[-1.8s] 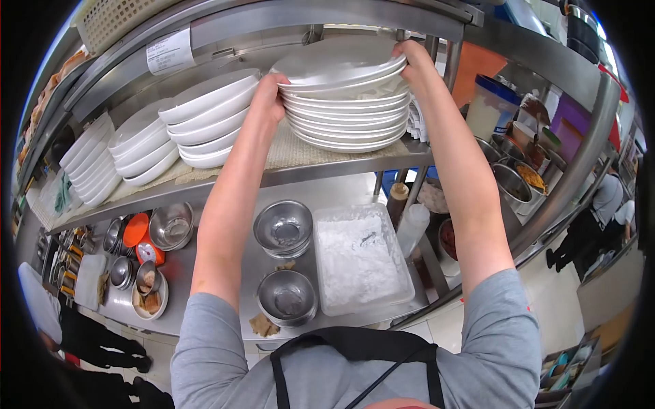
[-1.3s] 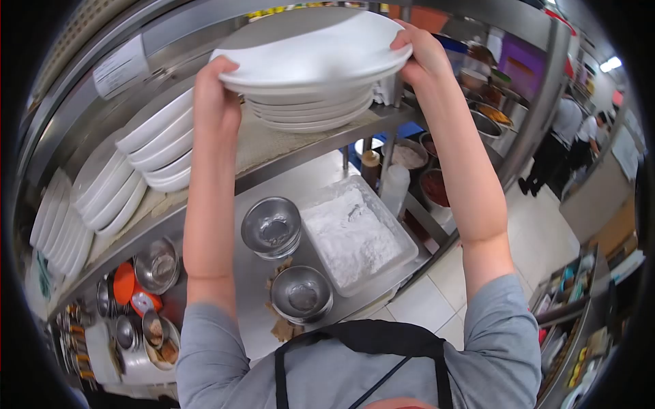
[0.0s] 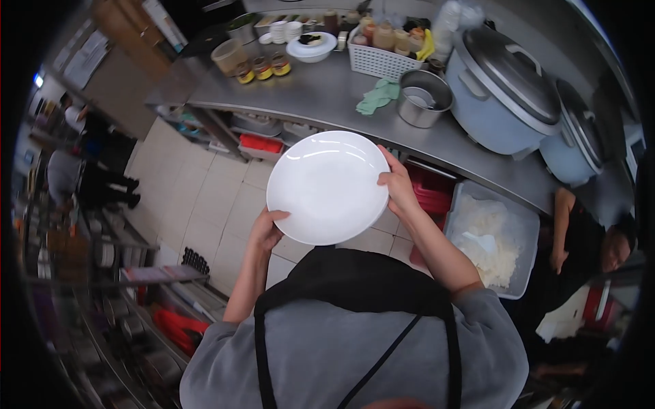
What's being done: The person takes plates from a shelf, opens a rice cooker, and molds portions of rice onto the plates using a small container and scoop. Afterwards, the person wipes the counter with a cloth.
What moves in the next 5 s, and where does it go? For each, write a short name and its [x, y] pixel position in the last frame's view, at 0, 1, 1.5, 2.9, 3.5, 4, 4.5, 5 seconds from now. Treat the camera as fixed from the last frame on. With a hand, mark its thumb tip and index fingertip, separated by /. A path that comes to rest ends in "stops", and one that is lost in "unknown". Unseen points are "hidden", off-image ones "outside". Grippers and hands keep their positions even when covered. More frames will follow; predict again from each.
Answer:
pair of stacked white plates: [329, 187] [333, 75] [345, 74] stops
large steel rice cooker lid: [512, 74] [512, 74] [514, 72] [523, 80] [512, 81] [508, 87] [507, 82] [559, 85]
steel rice cooker lid: [580, 123] [580, 123] [580, 123] [580, 123] [582, 120] [591, 135] [590, 96] hidden
left hand: [288, 212]/[288, 196] [304, 102]/[301, 99] [284, 48]/[272, 46] [522, 33]/[524, 25] [524, 54]/[523, 45] [517, 53]/[517, 45] [519, 51]/[520, 42] [466, 32]/[467, 20]
right hand: [379, 180]/[376, 148] [490, 50]/[493, 42] [539, 64]/[541, 62] [551, 66]/[552, 62] [588, 108]/[592, 116] [595, 108]/[595, 110] [534, 52]/[526, 47] [587, 70]/[586, 71]

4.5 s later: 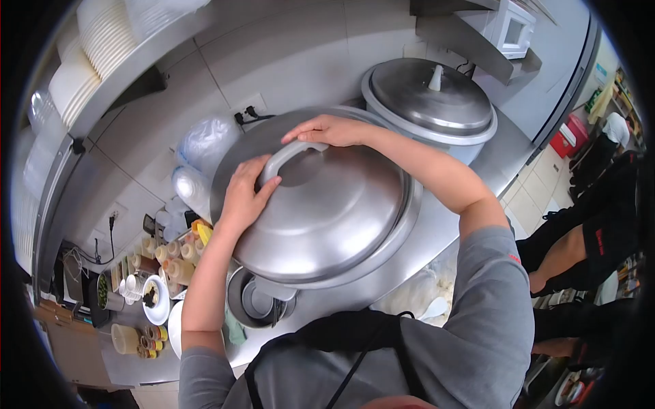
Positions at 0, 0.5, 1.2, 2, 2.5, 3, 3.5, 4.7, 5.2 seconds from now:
large steel rice cooker lid: [312, 194] [372, 103] [408, 89] hidden hidden hidden [366, 119] stops
small round metal rice mold: [258, 300] [258, 300] [258, 300] [256, 305] [247, 289] [238, 292] [229, 297] [206, 285] [188, 254]
white plastic rice paddle: [432, 310] [432, 310] [432, 310] [432, 310] [431, 311] [466, 288] [413, 236] [325, 203] [321, 221]
left hand: [278, 180]/[270, 158] [205, 263]/[191, 239] [207, 297]/[203, 289] [239, 297]/[245, 284] [229, 293]/[234, 278] [222, 296]/[221, 281] [220, 299]/[214, 288] [200, 300]/[205, 288] [176, 282]/[183, 256]
right hand: [300, 142]/[287, 141] [394, 42]/[394, 42] [420, 54]/[428, 50] [467, 244]/[468, 239] [413, 318]/[416, 318] [445, 301]/[448, 291] [404, 228]/[398, 238] [322, 220]/[324, 218] [314, 237]/[315, 233]

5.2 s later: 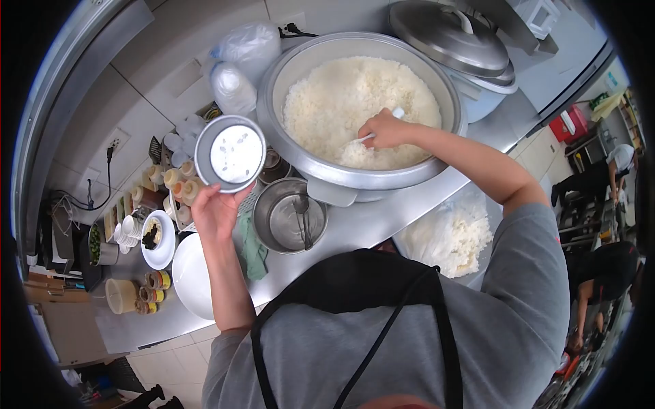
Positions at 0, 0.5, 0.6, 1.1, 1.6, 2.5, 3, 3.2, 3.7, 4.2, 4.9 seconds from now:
small round metal rice mold: [230, 153] [311, 96] [349, 95] [318, 85] [292, 84] [339, 88] [334, 82] [331, 80] [347, 85] stops
white plastic rice paddle: [375, 131] [386, 89] [386, 62] [385, 27] [349, 121] [384, 48] [382, 48] [367, 70] [408, 26] [365, 69] [376, 67]
portion of white rice: hidden [368, 98] [351, 80] [316, 81] [287, 82] [339, 88] [331, 75] [327, 71] [346, 83] [346, 90] [340, 80]
left hand: [215, 184]/[223, 156] [307, 111]/[295, 102] [329, 101]/[326, 98] [300, 87]/[309, 89] [272, 91]/[285, 90] [320, 98]/[319, 94] [316, 88]/[322, 86] [315, 85]/[323, 83] [314, 89]/[328, 85] [313, 88]/[325, 89] [318, 92]/[324, 88]
right hand: [367, 145]/[367, 143] [398, 87]/[400, 91] [382, 66]/[383, 67] [387, 37]/[383, 34] [346, 135]/[349, 132] [397, 60]/[384, 49] [418, 68]/[372, 41] [403, 90]/[361, 67] [427, 46]/[400, 34] [395, 79]/[366, 66] [402, 84]/[385, 60]

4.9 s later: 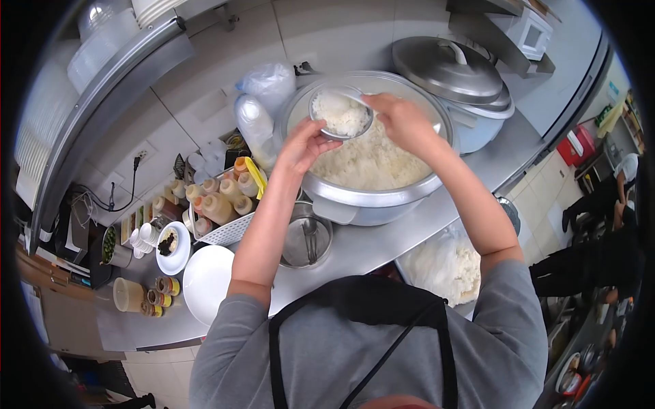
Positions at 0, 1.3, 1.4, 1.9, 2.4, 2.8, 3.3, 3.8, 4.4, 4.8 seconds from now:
small round metal rice mold: [341, 113] [332, 122] [313, 125] [207, 289] [213, 296] [216, 293] [219, 291] [218, 292] [215, 292] [213, 288]
white plastic rice paddle: [366, 100] [358, 97] [372, 72] [351, 100] [220, 280] [217, 298] [217, 296] [214, 276] [219, 290] [216, 286]
portion of white rice: [340, 112] [332, 120] [311, 119] [205, 287] [213, 296] [216, 293] [219, 289] [219, 293] [216, 297] [213, 289]
left hand: [322, 122]/[327, 119] [307, 124]/[317, 123] [286, 134]/[295, 129] [202, 301]/[205, 297] [203, 305]/[208, 304] [211, 293]/[204, 297] [216, 293]/[208, 290] [208, 304]/[204, 303] [212, 304]/[207, 303] [217, 300]/[214, 302]
right hand: [390, 113]/[375, 94] [388, 104]/[359, 93] [392, 87]/[378, 64] [369, 122]/[357, 97] [229, 285]/[221, 276] [225, 302]/[215, 294] [230, 298]/[219, 292] [216, 280]/[219, 274] [219, 297]/[221, 293] [224, 293]/[224, 283]

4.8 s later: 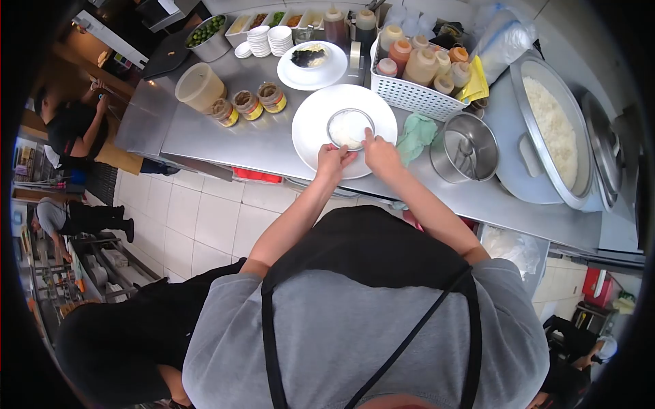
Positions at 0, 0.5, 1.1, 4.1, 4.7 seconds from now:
small round metal rice mold: [351, 130] [350, 126] [350, 129] [461, 74] [483, 59]
white plastic rice paddle: [361, 131] [467, 123] [476, 154] hidden [557, 259]
clear plastic sheet: [510, 248] [510, 248] [510, 248] [510, 248] [528, 261]
left hand: [346, 145]/[338, 146] [338, 134]/[334, 137] [353, 151]/[350, 125] [453, 82]/[449, 81] [475, 65]/[471, 63]
right hand: [368, 144]/[371, 134] [469, 129]/[470, 127] [458, 146]/[462, 133] [607, 213]/[609, 209] [548, 263]/[547, 259]

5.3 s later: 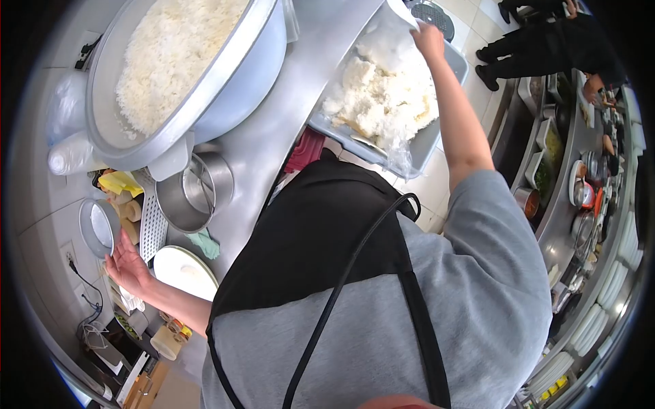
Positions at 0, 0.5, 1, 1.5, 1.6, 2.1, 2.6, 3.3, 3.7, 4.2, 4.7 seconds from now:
small round metal rice mold: [99, 228] [84, 216] [84, 228] [66, 185] [59, 161] [61, 140] stops
white plastic rice paddle: [408, 18] [431, 112] [443, 19] [169, 5] [165, 14] [171, 27] [145, 34] [148, 14] [148, 39] [131, 52] [116, 48]
left hand: [107, 255]/[107, 236] [93, 242]/[95, 224] [94, 253]/[96, 234] [75, 221]/[75, 196] [69, 194]/[70, 174] [75, 150]/[71, 152] stops
right hand: [411, 27]/[416, 24] [431, 113]/[432, 108] [437, 30]/[454, 26] outside [175, 1]/[162, 5] [182, 43]/[185, 42] [153, 35]/[157, 34] [153, 13]/[155, 12] [161, 56]/[165, 54] [139, 67]/[142, 64] [123, 59]/[122, 63]

